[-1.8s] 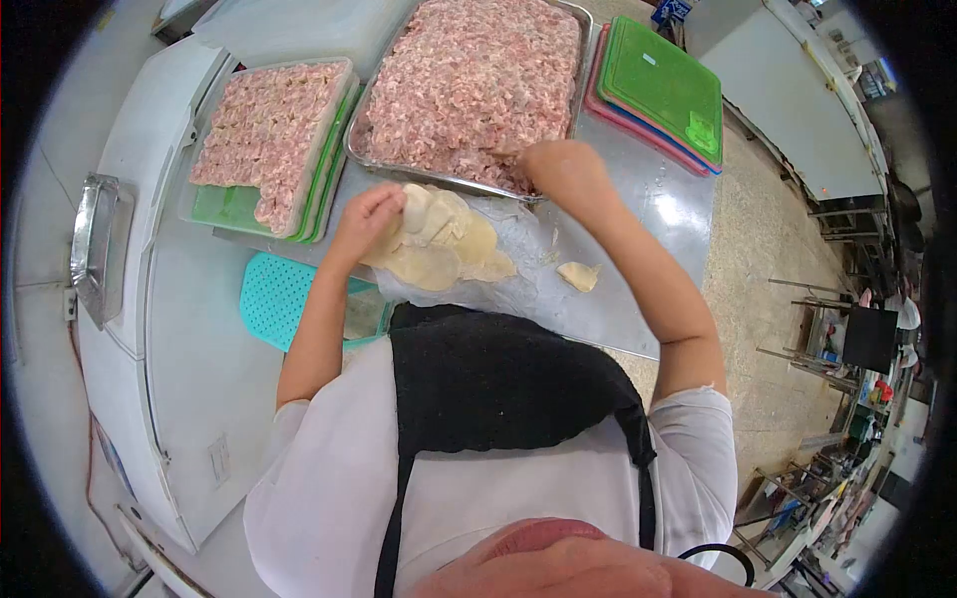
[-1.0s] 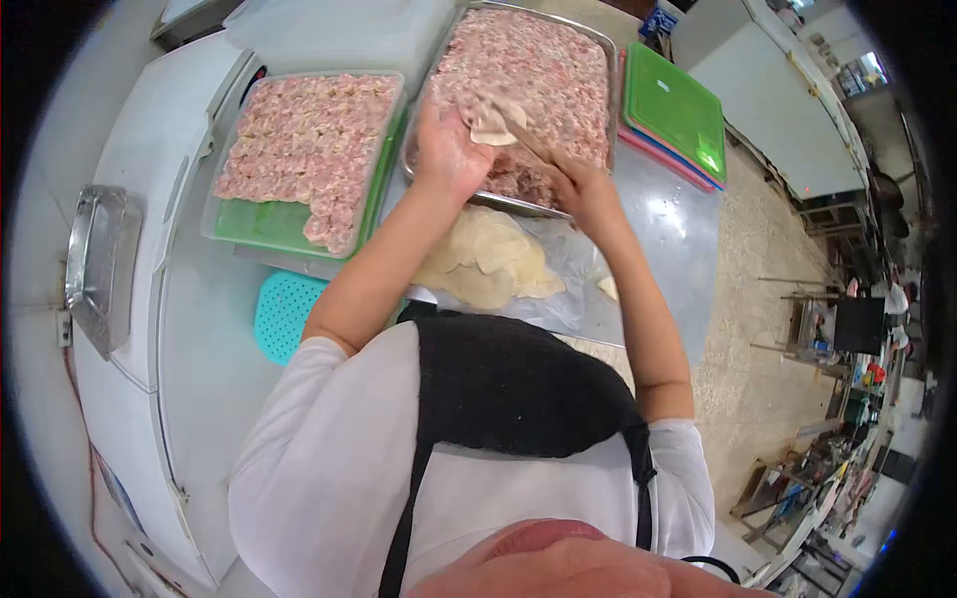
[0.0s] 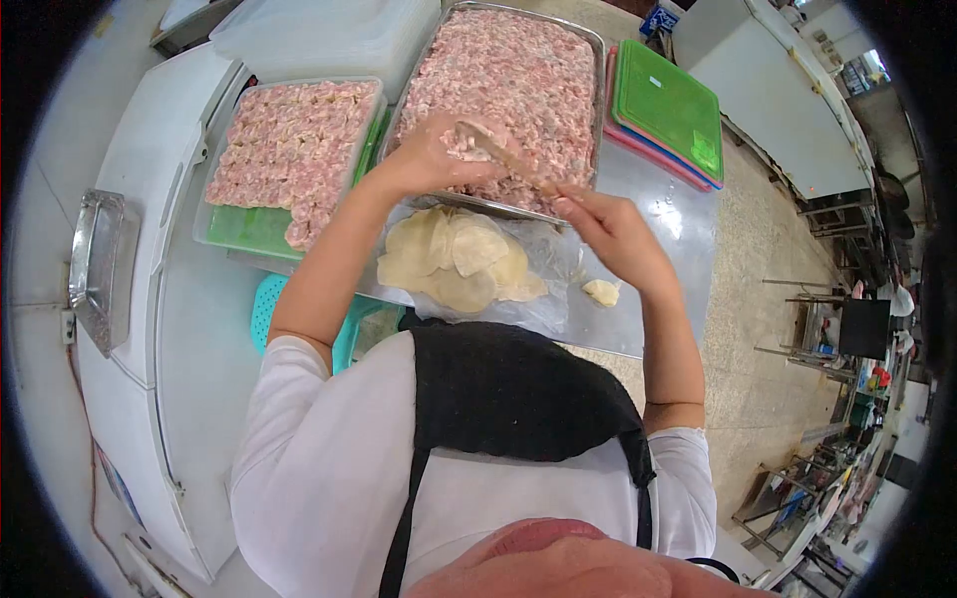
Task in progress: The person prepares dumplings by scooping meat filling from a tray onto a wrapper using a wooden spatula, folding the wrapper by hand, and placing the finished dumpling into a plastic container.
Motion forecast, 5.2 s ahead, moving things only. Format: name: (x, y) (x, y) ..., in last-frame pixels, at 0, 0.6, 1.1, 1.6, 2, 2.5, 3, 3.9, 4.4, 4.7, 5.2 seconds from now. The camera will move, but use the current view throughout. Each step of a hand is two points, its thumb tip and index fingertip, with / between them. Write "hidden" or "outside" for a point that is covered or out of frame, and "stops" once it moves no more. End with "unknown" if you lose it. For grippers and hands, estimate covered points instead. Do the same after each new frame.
wooden spatula: (511, 163) (554, 161) (533, 177) (363, 189) (482, 219) (532, 186) (571, 213) (538, 188) (514, 183) (544, 171) (509, 161)
round dumpling wrapper / dumpling: (468, 144) (477, 150) (454, 169) (257, 185) (275, 219) (283, 215) stops
round dumpling wrapper / dumpling: hidden hidden hidden hidden hidden hidden (490, 248) (450, 236) (452, 222) (455, 197) (472, 135)
left hand: (494, 179)/(507, 139) (508, 173)/(489, 148) (479, 201)/(469, 150) (272, 213)/(268, 182) (270, 230)/(259, 192) (266, 213)/(267, 185) (492, 239)/(491, 227) (438, 218)/(444, 212) (452, 212)/(461, 210) (448, 181)/(465, 175) (402, 101)/(463, 100)
right hand: (561, 204)/(558, 186) (588, 178)/(584, 165) (572, 204)/(568, 183) (413, 238)/(417, 210) (486, 280)/(486, 259) (561, 231)/(557, 233) (592, 217)/(595, 222) (553, 185)/(561, 188) (533, 190)/(533, 206) (569, 184)/(565, 204) (540, 191)/(540, 182)

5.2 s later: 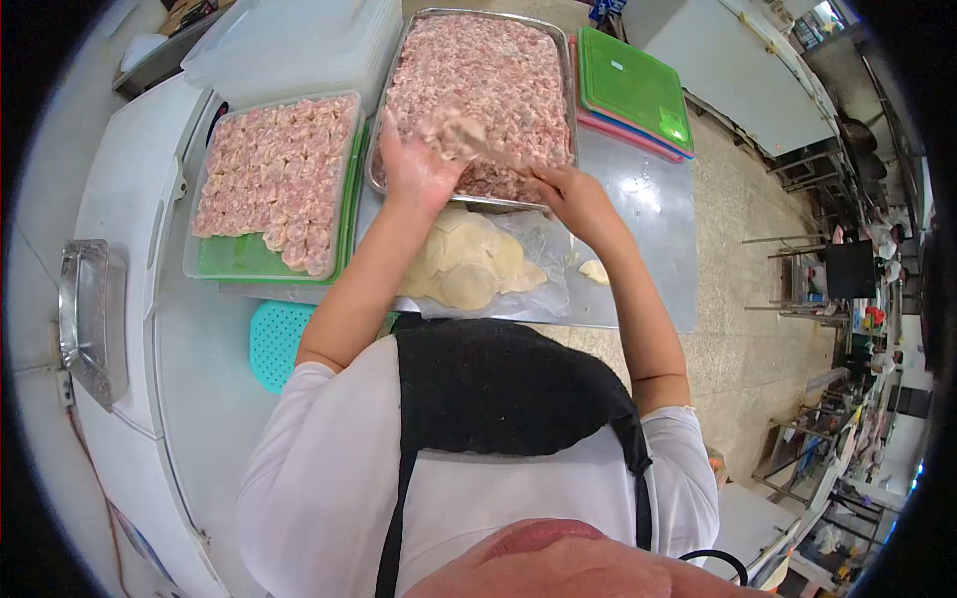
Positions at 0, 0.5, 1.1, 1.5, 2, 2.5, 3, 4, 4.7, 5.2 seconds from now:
wooden spatula: (499, 155) (508, 155) (539, 149) (540, 149) (564, 138) (517, 139) (510, 169) (398, 215) (476, 193) (558, 168)
round dumpling wrapper / dumpling: (461, 135) (457, 140) (476, 144) (468, 118) (481, 131) (461, 142) (469, 151) (238, 248) (274, 256) (275, 258)
left hand: (390, 108)/(446, 102) (412, 99)/(462, 97) (502, 158)/(484, 118) (468, 100)/(481, 95) (517, 141)/(491, 97) (510, 156)/(481, 134) (497, 173)/(497, 131) (239, 267)/(225, 224) (263, 272)/(258, 215) (307, 224)/(306, 197)
right hand: (533, 180)/(531, 172) (558, 172)/(548, 155) (583, 163)/(568, 160) (587, 159)/(579, 146) (603, 161)/(594, 152) (570, 158)/(561, 141) (565, 189)/(552, 172) (420, 250)/(419, 237) (512, 230)/(510, 231) (579, 167)/(583, 170)

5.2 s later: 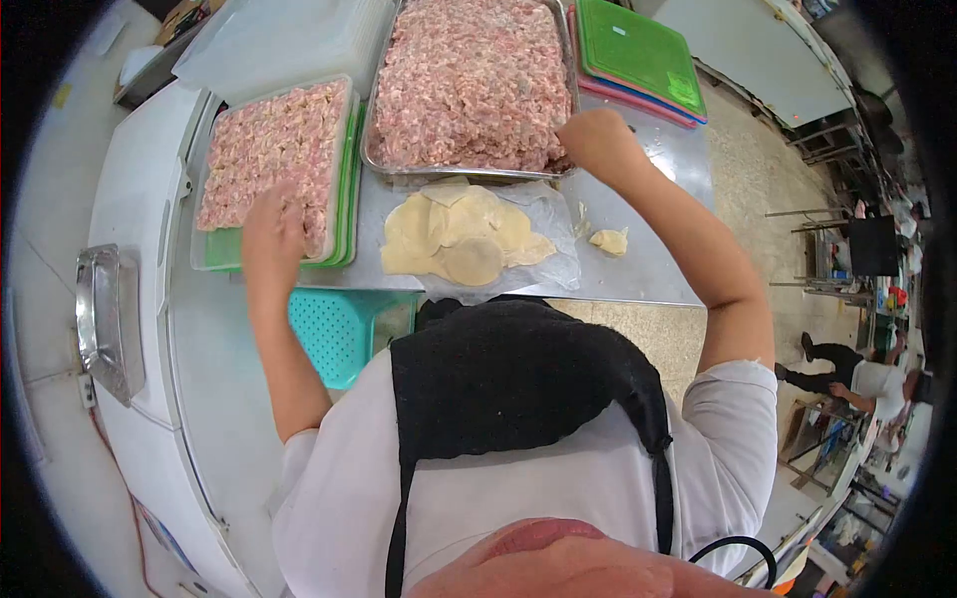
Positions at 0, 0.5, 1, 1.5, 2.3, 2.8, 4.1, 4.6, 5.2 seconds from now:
wooden spatula: (558, 133) (577, 164) (575, 150) (468, 123) (453, 116) (501, 115) (444, 130) (264, 248) (439, 203)
round dumpling wrapper / dumpling: (446, 193) (443, 188) (416, 188) (407, 175) (422, 107) (460, 104) (370, 157) (253, 227) (249, 230)
left hand: (298, 207)/(296, 181) (431, 189)/(428, 187) (392, 169)/(400, 156) (386, 149)/(407, 136) (354, 81)/(412, 73) (495, 124)/(491, 76) (400, 186)/(395, 133) (266, 247)/(252, 210) (248, 240)/(229, 203)
right hand: (579, 131)/(585, 134) (596, 162)/(602, 165) (589, 153)/(596, 158) (492, 129)/(500, 135) (521, 139)/(510, 115) (565, 137)/(553, 122) (518, 151)/(506, 129) (311, 256)/(309, 229) (462, 251)/(465, 237)

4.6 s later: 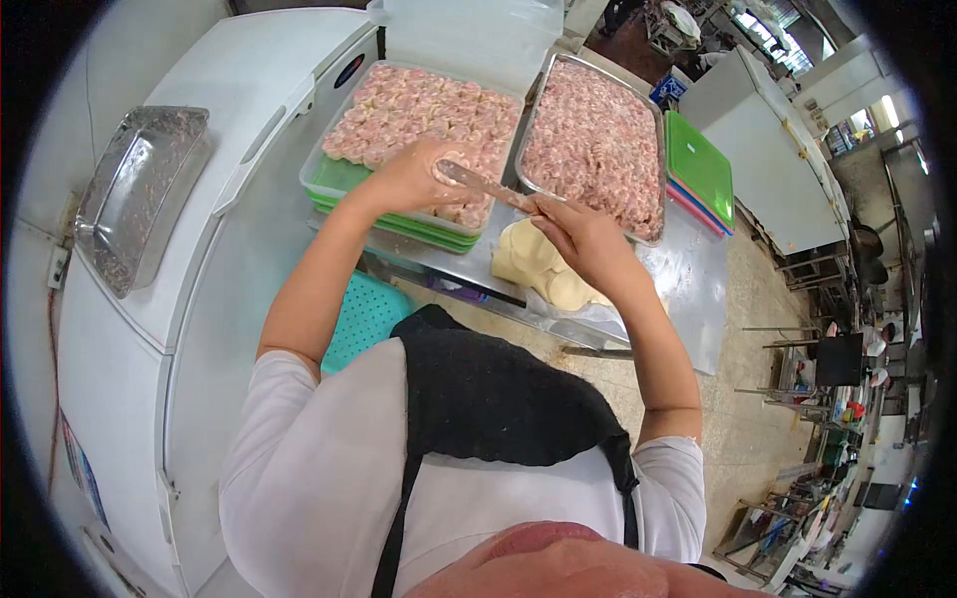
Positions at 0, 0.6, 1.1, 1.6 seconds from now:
wooden spatula: (490, 188) (597, 228) (593, 224) (680, 212)
round dumpling wrapper / dumpling: (450, 169) (397, 174) (407, 177) (407, 177)
left hand: (470, 191)/(462, 154) (399, 182)/(395, 138) (386, 183)/(388, 134) (403, 153)/(405, 122)
right hand: (552, 215)/(549, 195) (608, 267)/(603, 259) (612, 258)/(606, 252) (698, 208)/(704, 216)

